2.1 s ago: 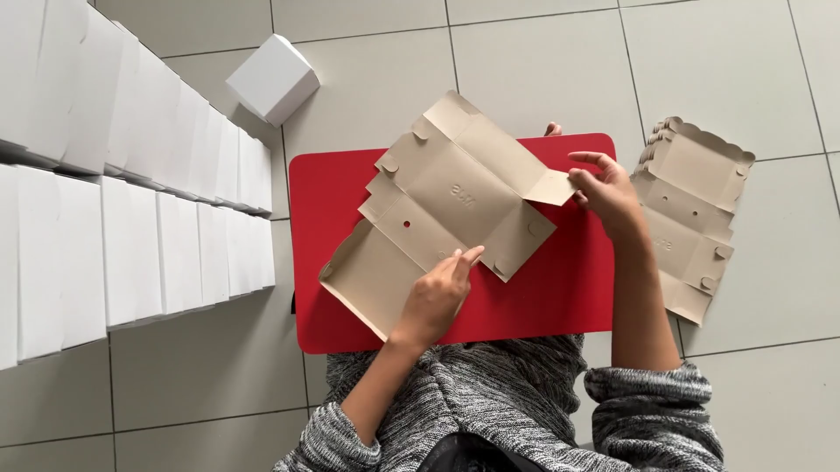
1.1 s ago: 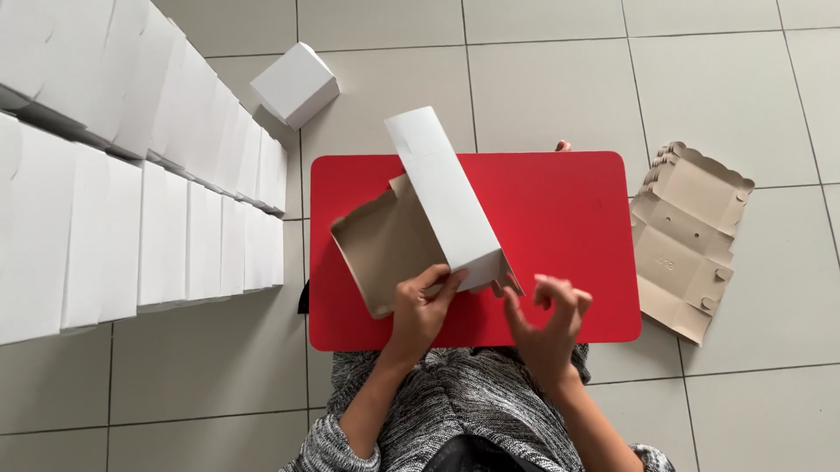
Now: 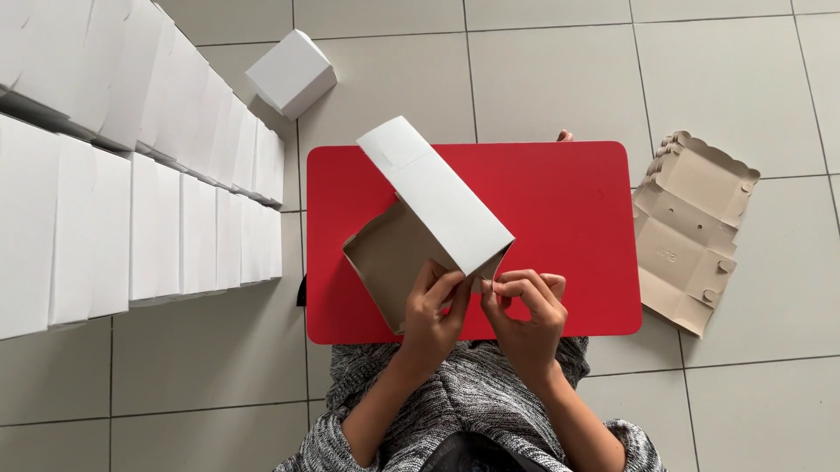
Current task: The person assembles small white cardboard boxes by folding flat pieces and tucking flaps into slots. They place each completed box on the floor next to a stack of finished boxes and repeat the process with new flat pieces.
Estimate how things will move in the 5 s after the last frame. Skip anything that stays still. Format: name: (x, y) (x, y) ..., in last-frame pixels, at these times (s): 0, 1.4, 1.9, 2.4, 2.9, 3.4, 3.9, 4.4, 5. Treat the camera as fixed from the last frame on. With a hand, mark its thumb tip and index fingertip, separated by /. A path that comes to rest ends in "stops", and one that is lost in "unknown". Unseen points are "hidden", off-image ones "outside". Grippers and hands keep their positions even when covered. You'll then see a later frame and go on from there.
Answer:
white cardboard box with brown interior: (430, 220) (417, 216) (407, 226) (403, 226) (470, 229) (468, 246) (487, 266) (491, 255) (497, 261)
left hand: (469, 280)/(471, 283) (458, 269)/(467, 260) (458, 276)/(463, 272) (456, 280)/(461, 259) (463, 282)/(474, 295) (508, 313)/(507, 305) (529, 344)/(517, 343) (447, 235)/(489, 247) (465, 243)/(466, 264)
right hand: (486, 280)/(490, 294) (477, 276)/(481, 278) (468, 282)/(470, 279) (480, 282)/(495, 274) (604, 287)/(538, 232) (553, 328)/(537, 241) (568, 300)/(579, 240) (537, 278)/(553, 240) (580, 254)/(559, 227)

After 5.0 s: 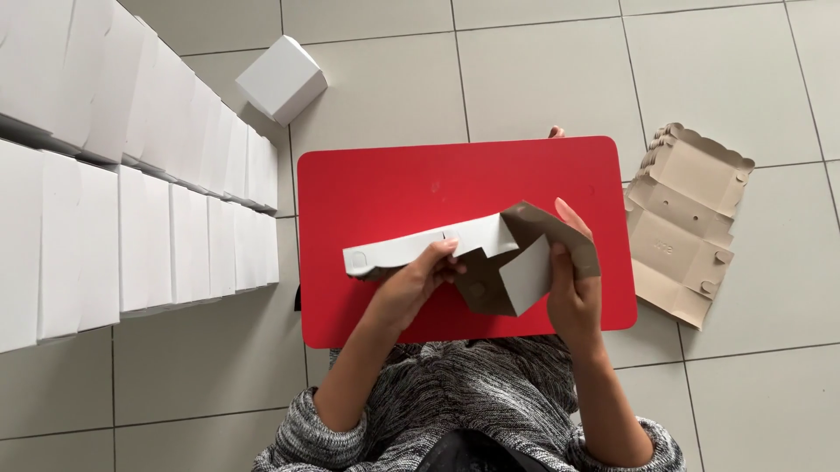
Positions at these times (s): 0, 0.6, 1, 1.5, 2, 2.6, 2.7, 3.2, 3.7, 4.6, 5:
white cardboard box with brown interior: (486, 256) (457, 260) (451, 262) (448, 261) (457, 259) (458, 255) (461, 257) (464, 247) (457, 239) (496, 314) (465, 285)
left hand: (453, 239)/(456, 260) (469, 271)/(472, 275) (471, 268)/(478, 282) (484, 282)/(482, 290) (499, 301)/(506, 288) (491, 294)/(494, 288) (497, 286)/(506, 277) (497, 280)/(498, 279) (484, 318)/(485, 274) (472, 306)/(453, 236) (429, 278)/(449, 232)
right hand: (567, 245)/(546, 219) (473, 270)/(493, 249) (489, 259)/(491, 259) (475, 265)/(464, 255) (475, 270)/(476, 236) (500, 300)/(515, 270) (507, 297)/(523, 293) (510, 283)/(520, 290) (498, 292)/(500, 265) (507, 262)/(526, 226) (479, 347)/(468, 318)

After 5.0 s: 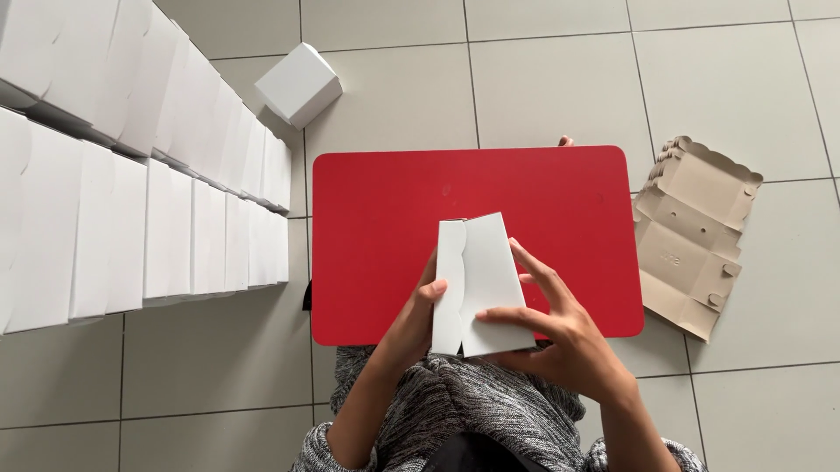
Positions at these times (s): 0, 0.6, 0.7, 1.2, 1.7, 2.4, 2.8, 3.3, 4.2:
white cardboard box with brown interior: (479, 286) (481, 280) (475, 260) (455, 251) (426, 125) (404, 95) (398, 82) (395, 71) (393, 69)
left hand: (444, 278)/(464, 234) (473, 292)/(436, 226) (493, 307)/(463, 223) (452, 305)/(446, 264) (383, 155)/(374, 145) (392, 125)/(380, 104) (378, 115)/(370, 91) (375, 120)/(366, 92) (463, 234)/(482, 207)
right hand: (491, 348)/(482, 317) (517, 333)/(523, 252) (535, 281)/(537, 242) (512, 258)/(520, 235) (477, 136)/(477, 119) (427, 116)/(438, 96) (432, 96)/(437, 80) (429, 102)/(426, 70) (663, 253)/(681, 237)

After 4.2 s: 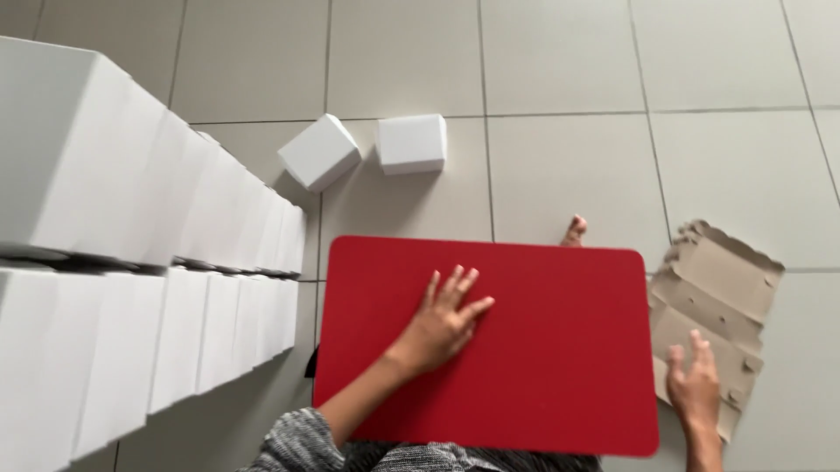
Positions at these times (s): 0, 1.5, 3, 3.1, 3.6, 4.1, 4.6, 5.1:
brown and white cardboard box blank: (713, 321) outside (493, 314) (493, 317) (492, 314) (489, 327) stops
left hand: (469, 326)/(489, 301) (671, 349)/(696, 336) (444, 390)/(443, 349) (477, 398)/(478, 356) (457, 394)/(479, 350) (438, 452)/(444, 400) (419, 358)/(385, 326) (461, 366)/(459, 324)
right hand: (676, 348)/(695, 330) outside (506, 391)/(517, 346) (480, 398)/(481, 355) (474, 405)/(475, 362) (539, 452)/(539, 413) (571, 359)/(593, 333) (517, 367)/(532, 334)

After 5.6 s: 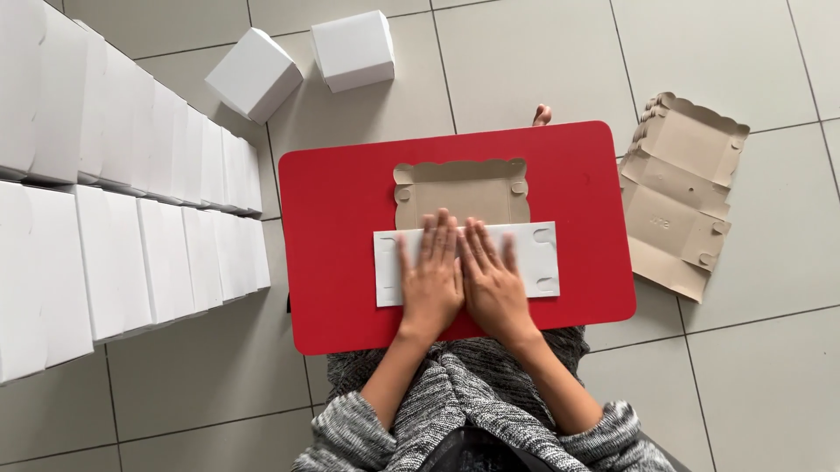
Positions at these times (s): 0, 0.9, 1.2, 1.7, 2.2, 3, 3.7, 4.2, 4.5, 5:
brown and white cardboard box blank: (463, 233) (462, 220) (459, 228) (458, 223) (459, 222) (456, 222) (458, 147) (459, 158) (459, 176) (441, 183)
left hand: (458, 262)/(455, 221) (454, 238)/(443, 198) (449, 230)/(446, 182) (446, 210)/(443, 170) (425, 206)/(413, 168) (413, 218)/(394, 180) (414, 98)/(407, 101) (519, 244)/(498, 199) (476, 244)/(463, 237) (466, 255)/(469, 247)
right hand: (463, 267)/(457, 233) (437, 188)/(450, 134) (450, 209)/(446, 181) (458, 199)/(454, 168) (492, 190)/(496, 156) (500, 202)/(511, 169) (545, 108)/(545, 104) (512, 233)/(508, 231) (513, 242)/(523, 248) (491, 259)/(500, 262)

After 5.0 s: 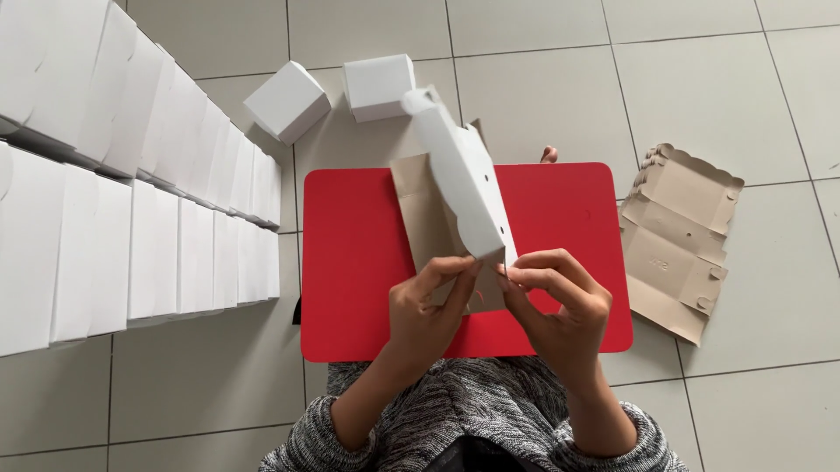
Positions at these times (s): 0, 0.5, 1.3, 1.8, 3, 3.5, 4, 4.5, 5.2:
brown and white cardboard box blank: (457, 203) (443, 201) (447, 251) (436, 240) (441, 244) (451, 228) (448, 222) (443, 223) (411, 235)
left hand: (475, 271)/(477, 263) (476, 276)/(480, 263) (411, 328)/(410, 319) (469, 327)/(466, 296) (461, 326)/(509, 301) (447, 395)/(443, 268) (492, 318)/(488, 263) (457, 282)/(471, 255) (453, 275)/(449, 275)
right hand: (498, 273)/(506, 277) (491, 274)/(499, 277) (541, 192)/(540, 188) (493, 301)/(504, 301) (497, 299)/(490, 283) (431, 339)/(426, 327) (570, 215)/(597, 190) (563, 187)/(561, 165) (485, 301)/(507, 287)

